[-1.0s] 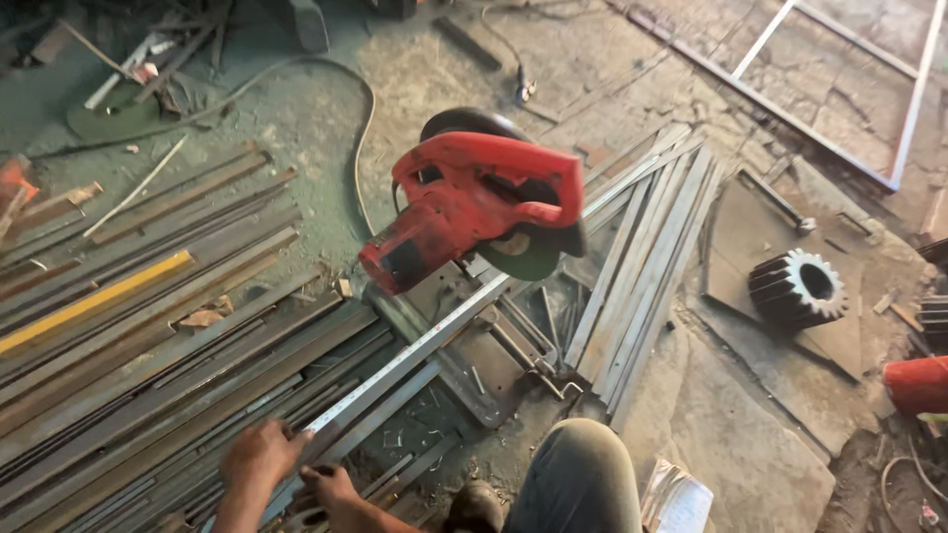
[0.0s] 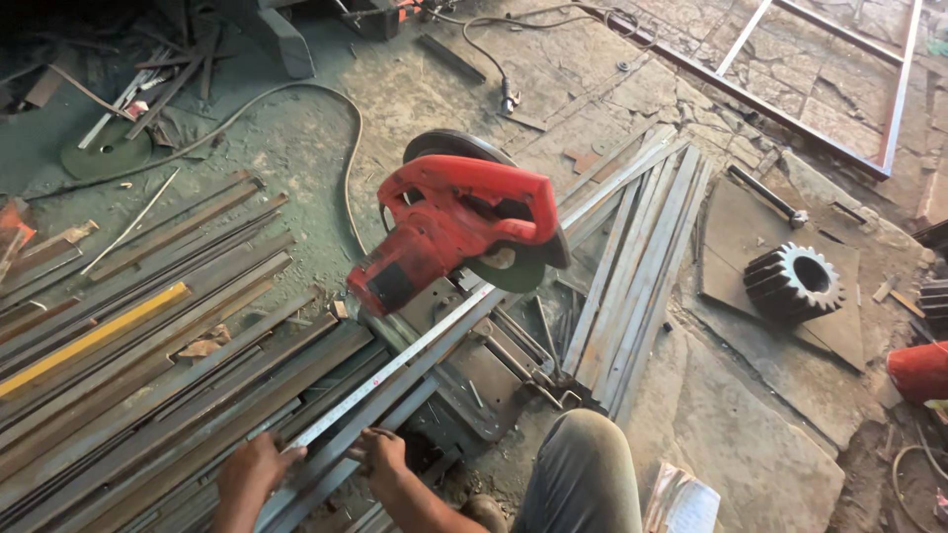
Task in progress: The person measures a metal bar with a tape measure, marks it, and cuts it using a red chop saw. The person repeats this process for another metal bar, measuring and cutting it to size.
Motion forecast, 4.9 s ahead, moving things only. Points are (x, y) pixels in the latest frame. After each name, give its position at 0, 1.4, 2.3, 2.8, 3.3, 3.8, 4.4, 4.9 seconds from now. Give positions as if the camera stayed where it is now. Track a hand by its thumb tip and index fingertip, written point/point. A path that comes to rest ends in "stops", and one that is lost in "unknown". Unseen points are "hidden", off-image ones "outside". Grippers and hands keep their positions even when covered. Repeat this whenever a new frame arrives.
tape measure: (477, 299) (491, 290) (467, 308) (478, 321) (513, 301) (528, 299) stops
cut metal bar: hidden hidden hidden hidden (569, 245) (584, 250) (590, 260) (589, 270)
left hand: (304, 454)/(276, 457) (308, 453)/(277, 444) (328, 447)/(312, 445) (348, 464)/(338, 469) (361, 459)/(353, 464) (360, 458)/(352, 464) (366, 451)/(357, 455) (377, 446)/(364, 452)
right hand: (369, 429)/(363, 426) (388, 471)/(382, 470) (691, 273)/(674, 272) (522, 308)/(517, 308) (485, 306)/(484, 305) (499, 314)/(497, 313) (532, 316)/(515, 324) (515, 337)/(515, 335)

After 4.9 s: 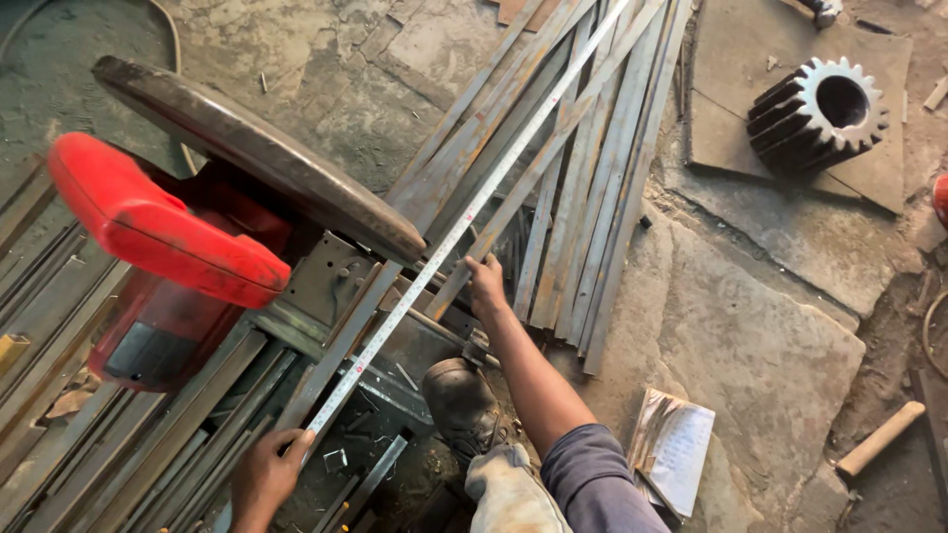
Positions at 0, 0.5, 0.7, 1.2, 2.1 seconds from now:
tape measure: (468, 216) (489, 218) (491, 220) (448, 269) (434, 284)
cut metal bar: (551, 148) (546, 158) (546, 161) (504, 210) (486, 225)
left hand: (311, 434)/(303, 437) (334, 420)/(326, 425) (332, 424)/(324, 431) (323, 440)/(314, 447) (324, 443)/(316, 450)

